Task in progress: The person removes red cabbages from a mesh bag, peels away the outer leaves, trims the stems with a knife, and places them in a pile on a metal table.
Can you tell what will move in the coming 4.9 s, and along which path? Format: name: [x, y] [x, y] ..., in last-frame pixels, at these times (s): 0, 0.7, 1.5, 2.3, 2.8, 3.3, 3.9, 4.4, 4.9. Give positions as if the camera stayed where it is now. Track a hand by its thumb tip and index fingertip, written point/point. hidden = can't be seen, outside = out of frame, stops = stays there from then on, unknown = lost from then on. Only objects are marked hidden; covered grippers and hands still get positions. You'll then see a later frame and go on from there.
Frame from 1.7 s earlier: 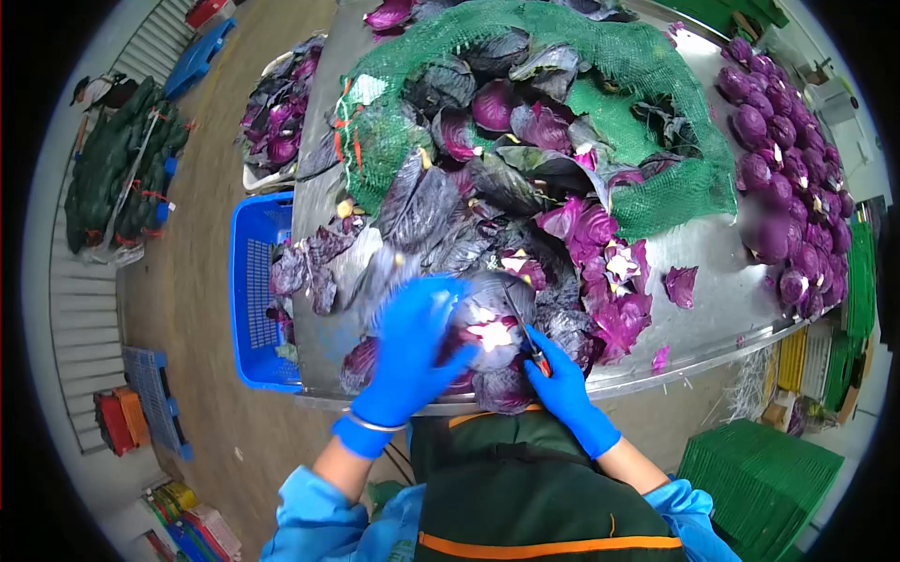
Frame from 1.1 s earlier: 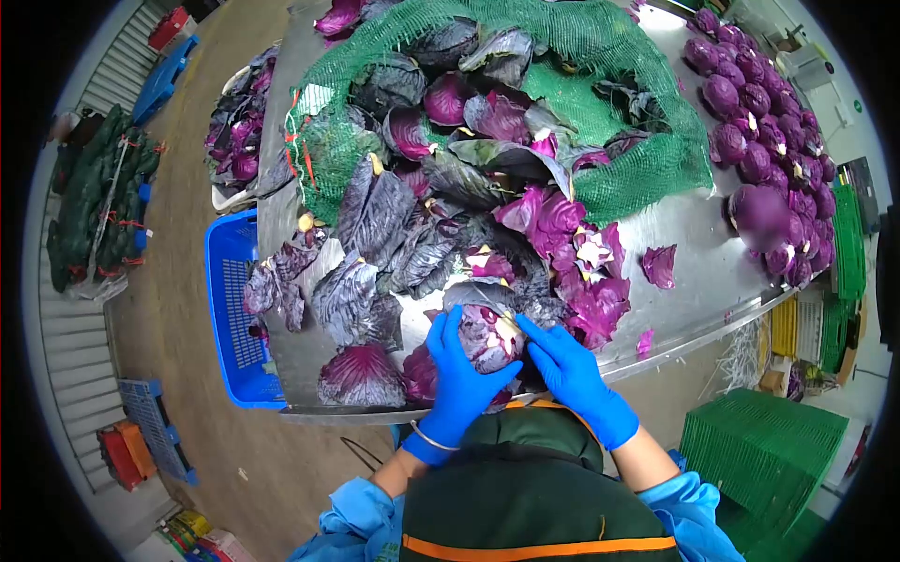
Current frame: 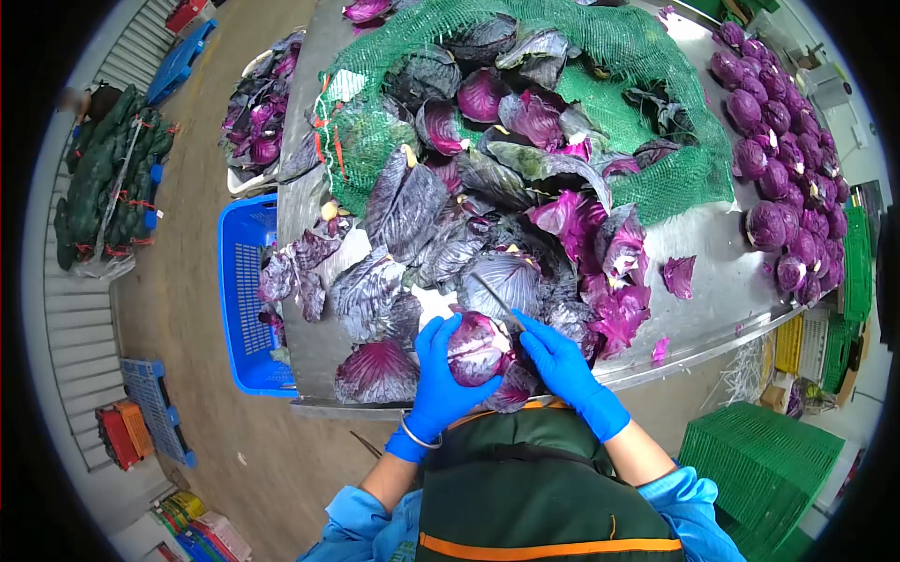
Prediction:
red cabbage: [475, 348] [462, 345] [501, 335] [496, 341] [474, 356] [465, 350] [423, 333] [418, 306] [427, 307]
curved knife with red handle: [509, 313] [607, 272] [559, 325] [535, 325] [560, 341] [602, 303] [610, 294] [487, 344] [488, 360]
left hand: [498, 378]/[454, 318] [439, 400]/[412, 327] [477, 347]/[467, 295] [520, 368]/[474, 311] [502, 408]/[463, 326] [504, 408]/[439, 329] [485, 382]/[440, 315] [362, 347]/[418, 292] [383, 356]/[424, 296]
right hand: [521, 343]/[515, 314] [567, 305]/[586, 282] [540, 332]/[535, 315] [539, 339]/[532, 307] [544, 348]/[552, 291] [566, 317]/[572, 299] [592, 306]/[588, 311] [462, 373]/[486, 320] [482, 374]/[487, 345]

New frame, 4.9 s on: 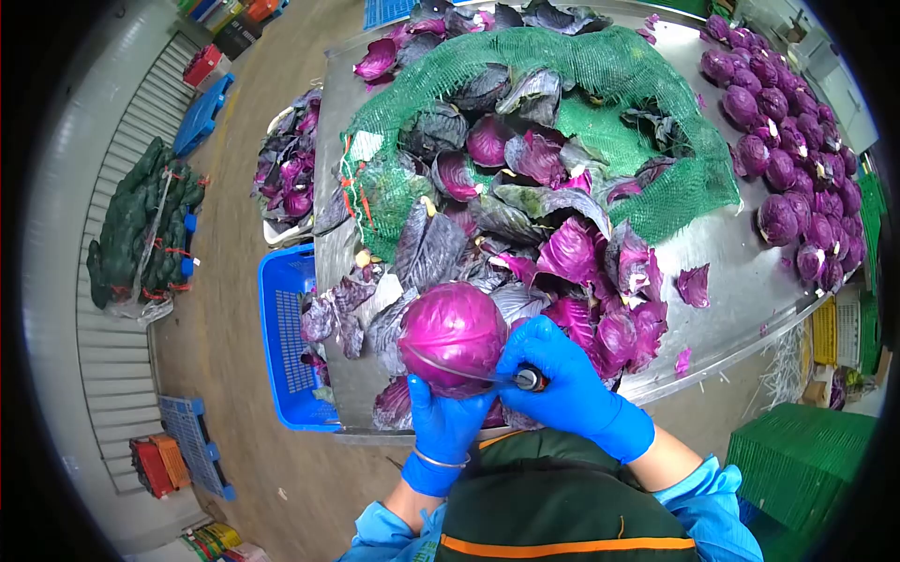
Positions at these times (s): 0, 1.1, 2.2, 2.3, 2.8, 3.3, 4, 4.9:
red cabbage: [453, 339] [432, 385] [850, 247] [847, 233] [835, 260] [830, 273] stops
curved knife with red handle: [499, 377] [649, 277] [844, 277] [844, 263] [836, 240] [847, 274] [810, 249] [685, 311]
red cabbage: hidden hidden hidden hidden [666, 179] [562, 150] [643, 302] [648, 311]
left hand: [410, 376]/[446, 328] [461, 377]/[498, 353] [873, 275]/[882, 249] [761, 162]/[753, 134] [673, 191]/[660, 166] [533, 142]/[545, 137] [643, 348]/[647, 300] [657, 344]/[642, 278]
right hand: [496, 390]/[496, 363] [642, 243]/[627, 231] [862, 262]/[851, 248] [860, 248]/[849, 242] [844, 215]/[838, 215] [855, 263]/[855, 265] [811, 230]/[808, 228] [687, 343]/[694, 303]

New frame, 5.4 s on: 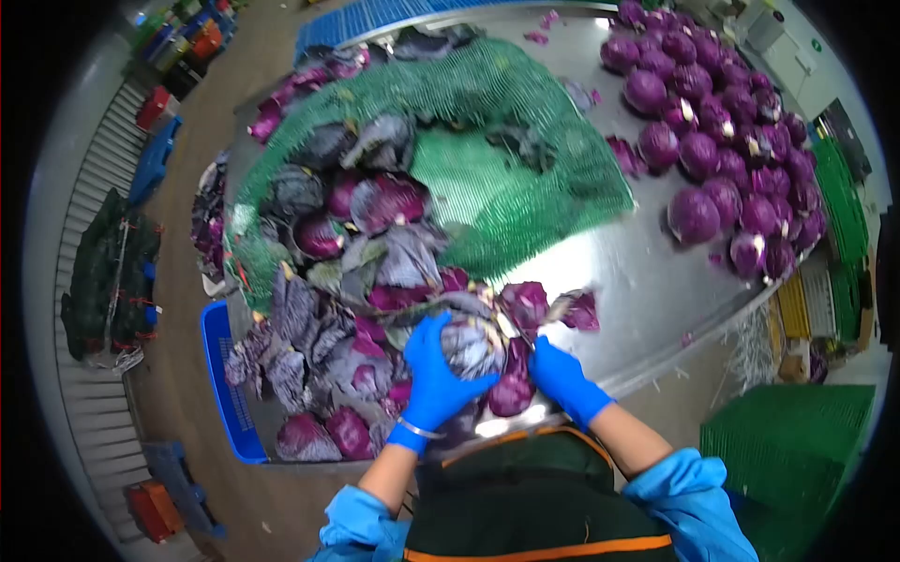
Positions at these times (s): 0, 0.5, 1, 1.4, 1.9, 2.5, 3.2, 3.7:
curved knife with red handle: [523, 337] [504, 363] [576, 294] [482, 352] [487, 325] [578, 295] [533, 355] [534, 360]
red cabbage: [468, 347] [441, 375] [448, 374] [451, 357] [459, 358] [434, 374] [496, 368] [511, 367]
cabbage stem piece: [503, 320] [610, 264] stops
purple cabbage leaf: hidden hidden [550, 163] [488, 160] stops
left hand: [495, 375]/[447, 315] [460, 401]/[417, 353] [461, 412]/[422, 356] [482, 378]/[427, 328] [485, 383]/[432, 333] [468, 430]/[397, 348] [506, 396]/[469, 339] [532, 395]/[494, 344]
right hand: [528, 354]/[536, 345] [490, 379]/[494, 348] [553, 299]/[566, 258] [506, 379]/[488, 349] [493, 343]/[490, 318] [543, 339]/[552, 296] [542, 376]/[541, 347] [555, 386]/[542, 361]

